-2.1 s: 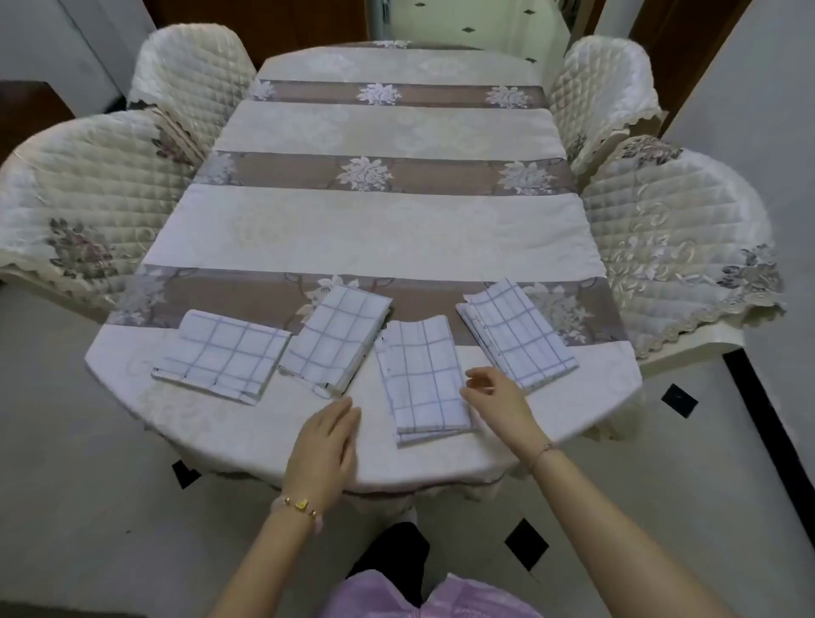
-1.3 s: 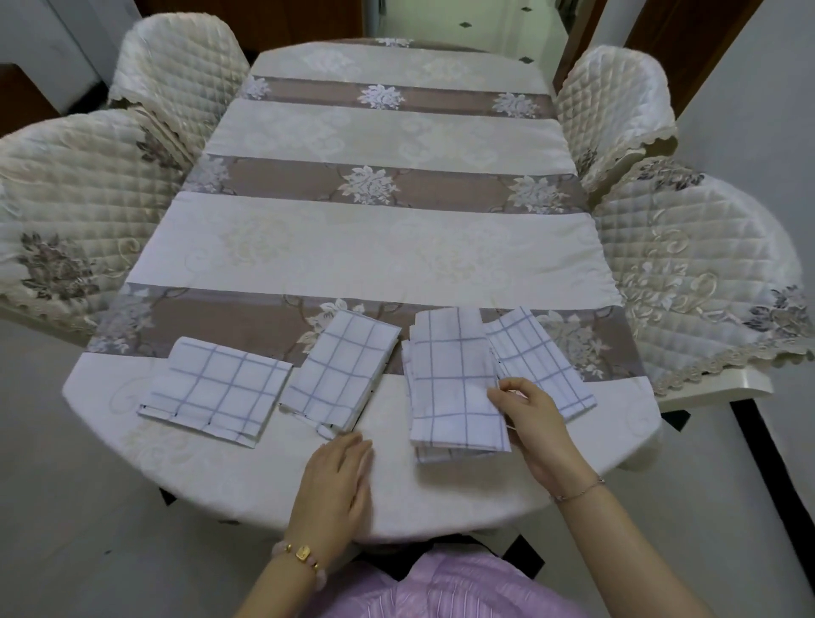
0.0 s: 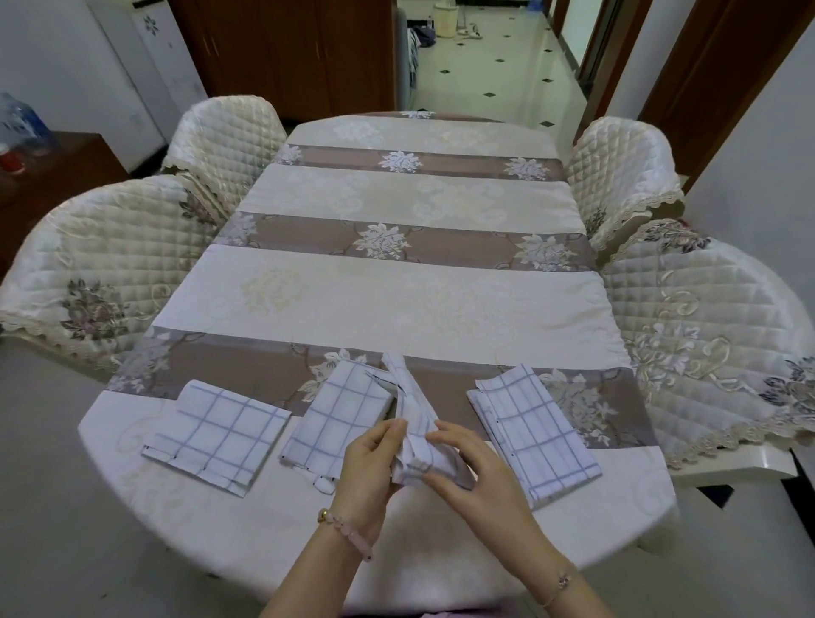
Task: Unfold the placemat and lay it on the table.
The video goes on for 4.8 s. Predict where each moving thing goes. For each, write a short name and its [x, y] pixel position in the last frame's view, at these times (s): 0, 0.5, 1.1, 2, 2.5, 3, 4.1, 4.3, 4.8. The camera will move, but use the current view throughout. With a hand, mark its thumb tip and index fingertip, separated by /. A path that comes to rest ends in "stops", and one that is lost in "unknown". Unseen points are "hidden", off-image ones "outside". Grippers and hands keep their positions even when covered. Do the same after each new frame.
white grid-pattern placemat: [418, 427] [433, 450] [442, 468] [474, 478] [459, 491] [459, 484] [433, 456] [431, 459] [427, 466]
left hand: [404, 423]/[421, 424] [368, 460]/[380, 462] [379, 453]/[359, 415] [473, 426]/[472, 416] [449, 411]/[450, 433] [446, 419]/[458, 433] [422, 459]/[428, 443] [447, 544]/[454, 506] [486, 538]/[479, 479]
right hand: [423, 470]/[425, 439] [508, 442]/[493, 437] [504, 449]/[489, 445] [466, 409]/[464, 399] [445, 437]/[446, 418] [453, 433]/[449, 430] [540, 394]/[528, 402] [550, 433]/[542, 433] [537, 513]/[533, 519]

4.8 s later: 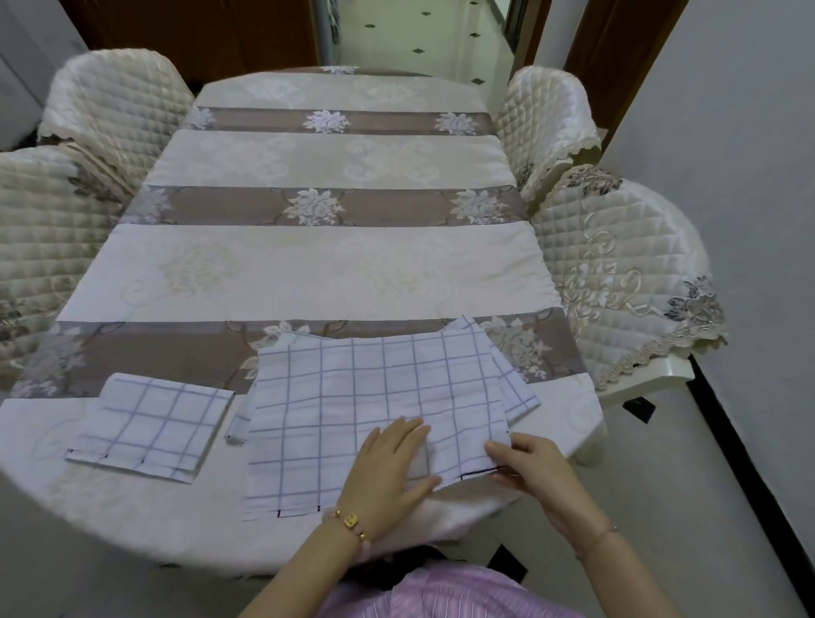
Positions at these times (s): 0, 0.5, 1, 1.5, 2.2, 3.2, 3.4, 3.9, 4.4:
white grid-pattern placemat: [378, 420] [370, 410] [379, 361] [349, 333] [379, 339] [647, 573] outside outside outside
left hand: [439, 476]/[430, 425] [413, 425]/[423, 419] [293, 298]/[268, 318] [236, 292]/[213, 304] [290, 359]/[292, 347] [592, 462]/[571, 460] [720, 515]/[693, 512] outside [776, 232]/[769, 240]
right hand: [484, 446]/[481, 452] [470, 416]/[467, 424] [516, 313]/[510, 317] [453, 278]/[446, 293] [467, 329]/[465, 323] outside outside outside outside

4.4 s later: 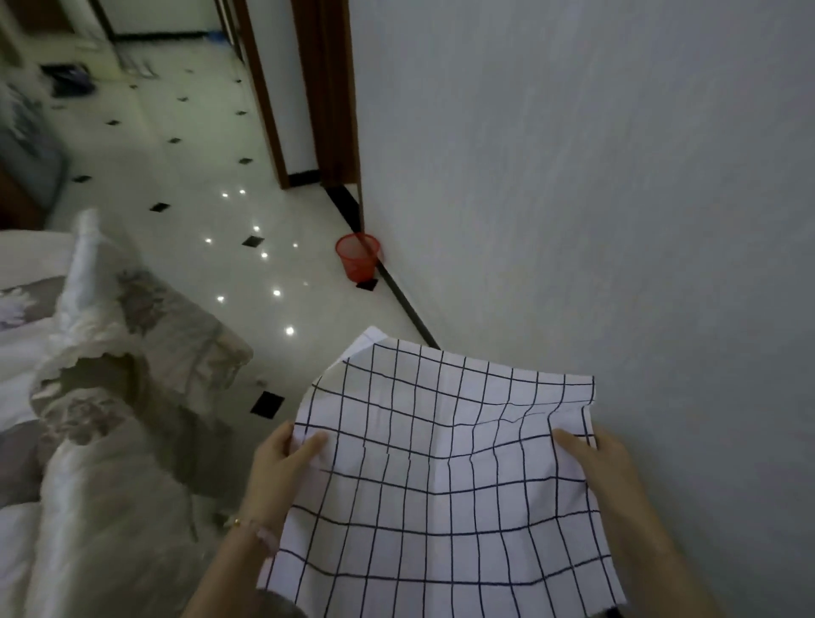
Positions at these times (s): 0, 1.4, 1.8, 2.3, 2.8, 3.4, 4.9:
white grid-pattern placemat: [439, 478] outside outside outside outside outside outside
left hand: [326, 434]/[315, 453] outside outside outside outside outside outside
right hand: [556, 431]/[552, 422] outside outside outside outside outside outside

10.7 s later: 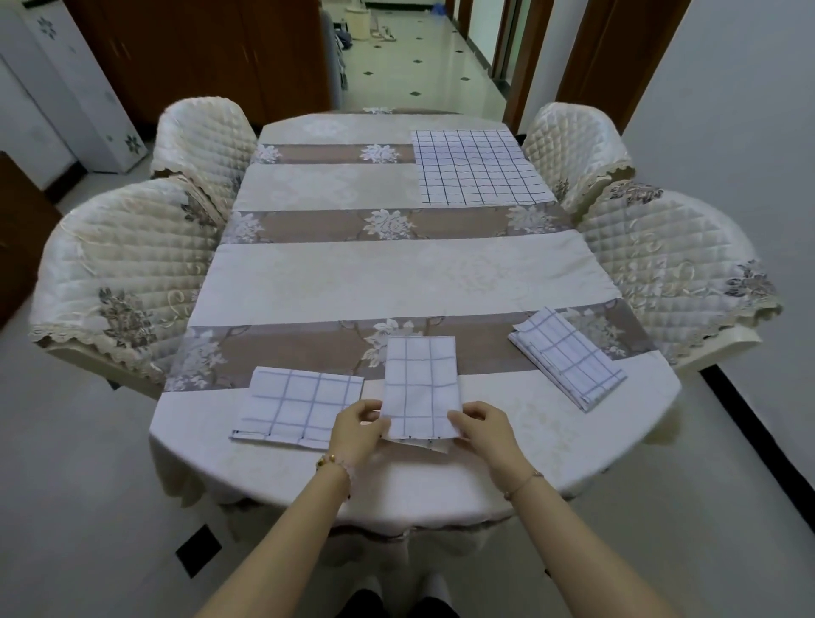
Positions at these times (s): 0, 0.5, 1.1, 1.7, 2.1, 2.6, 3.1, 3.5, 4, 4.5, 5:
white grid-pattern placemat: [422, 389] [400, 449] [406, 445] [418, 442] [392, 419] [421, 433] [414, 417] [415, 414] [398, 402] [392, 424] [390, 435]
left hand: [384, 418]/[384, 404] [349, 471]/[355, 453] [363, 438]/[368, 417] [394, 410]/[380, 426] [350, 389]/[353, 383] [378, 394]/[374, 389] [414, 388]/[422, 369] [421, 406]/[421, 400] [292, 347]/[293, 353] [300, 356]/[294, 345] [423, 538]/[425, 483]
right hand: [451, 415]/[458, 424] [453, 428]/[456, 416] [452, 416]/[455, 424] [467, 407]/[470, 390] [451, 406]/[463, 420] [490, 372]/[503, 350] [415, 415]/[412, 382] [428, 407]/[418, 394] [499, 355]/[491, 369] [485, 351]/[480, 357] [496, 472]/[492, 473]

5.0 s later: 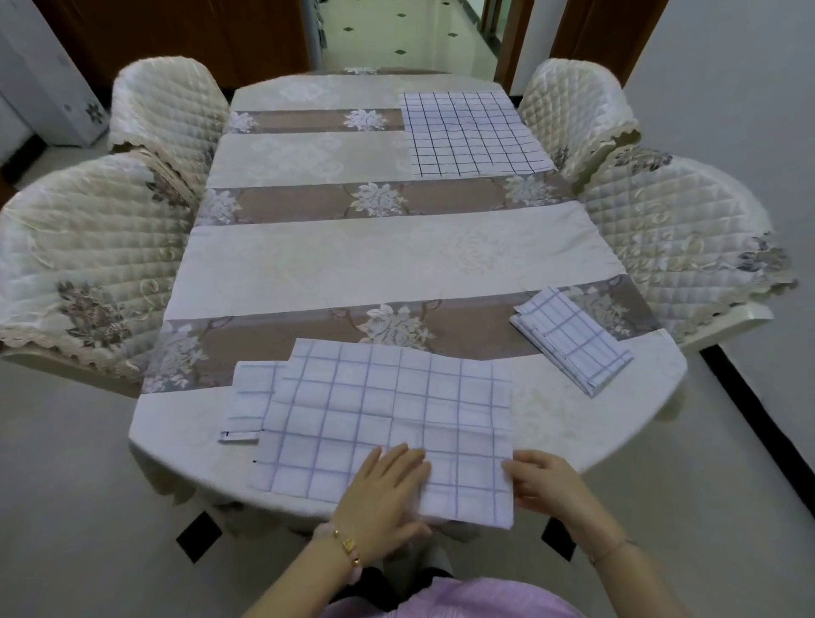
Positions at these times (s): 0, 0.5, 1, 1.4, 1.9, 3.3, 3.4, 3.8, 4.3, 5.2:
white grid-pattern placemat: [388, 429] [391, 428] [388, 468] [429, 446] [427, 395] outside outside outside outside outside
left hand: [428, 540]/[428, 479] [425, 474]/[425, 482] [447, 439]/[457, 443] [386, 401]/[392, 409] [234, 338]/[246, 342] outside outside outside outside outside
right hand: [502, 467]/[497, 467] [499, 461]/[510, 475] [438, 451]/[443, 419] [498, 427]/[484, 434] [598, 343]/[593, 373] outside outside outside outside outside

